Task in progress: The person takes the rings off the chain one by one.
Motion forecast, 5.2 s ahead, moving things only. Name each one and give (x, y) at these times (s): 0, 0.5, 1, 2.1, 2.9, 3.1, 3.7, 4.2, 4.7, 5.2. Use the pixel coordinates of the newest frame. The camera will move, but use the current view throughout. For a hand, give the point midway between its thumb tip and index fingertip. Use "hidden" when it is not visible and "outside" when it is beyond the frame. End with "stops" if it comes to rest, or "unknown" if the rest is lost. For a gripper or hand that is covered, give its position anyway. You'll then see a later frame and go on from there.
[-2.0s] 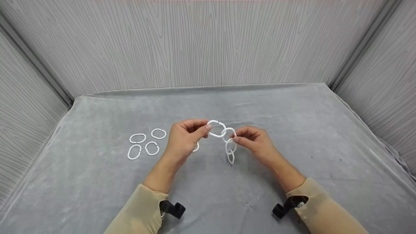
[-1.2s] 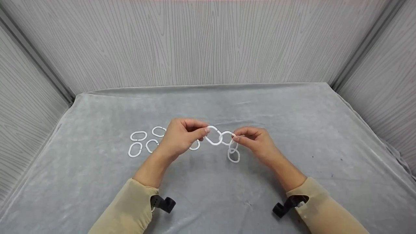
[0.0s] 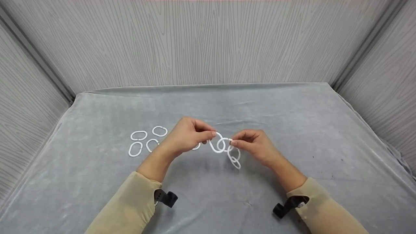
white plastic C-ring: (217, 142) (219, 143) (220, 145) (219, 148) (220, 149) (219, 149) (222, 152) (214, 146) (186, 142) (173, 144)
chain of white plastic rings: (231, 152) (230, 154) (230, 155) (230, 157) stops
left hand: (213, 131) (216, 132) (217, 134) (219, 136) (219, 139) (219, 139) (220, 141) (212, 134) (185, 131) (171, 134)

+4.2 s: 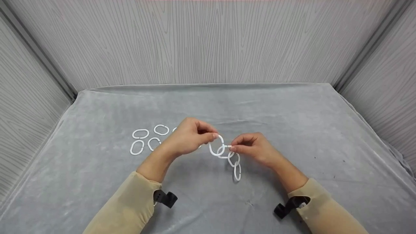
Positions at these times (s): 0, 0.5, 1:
white plastic C-ring: (216, 145) (188, 141) (175, 143)
left hand: (215, 134) (187, 130) (173, 133)

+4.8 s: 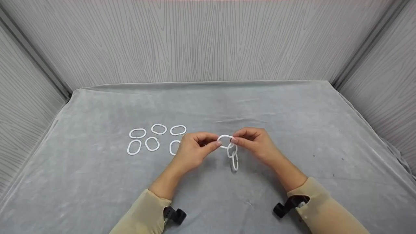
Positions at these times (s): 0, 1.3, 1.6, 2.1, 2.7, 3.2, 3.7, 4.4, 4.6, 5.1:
chain of white plastic rings: (231, 150) (223, 144) (223, 141) (229, 142) (232, 148) (229, 143) (228, 142) (226, 146) (227, 147) (226, 149)
left hand: (219, 139) (214, 133) (215, 131) (221, 130) (223, 131) (219, 130) (216, 129) (215, 130) stops
right hand: (229, 136) (228, 138) (227, 139) (226, 140) (226, 146) (227, 143) stops

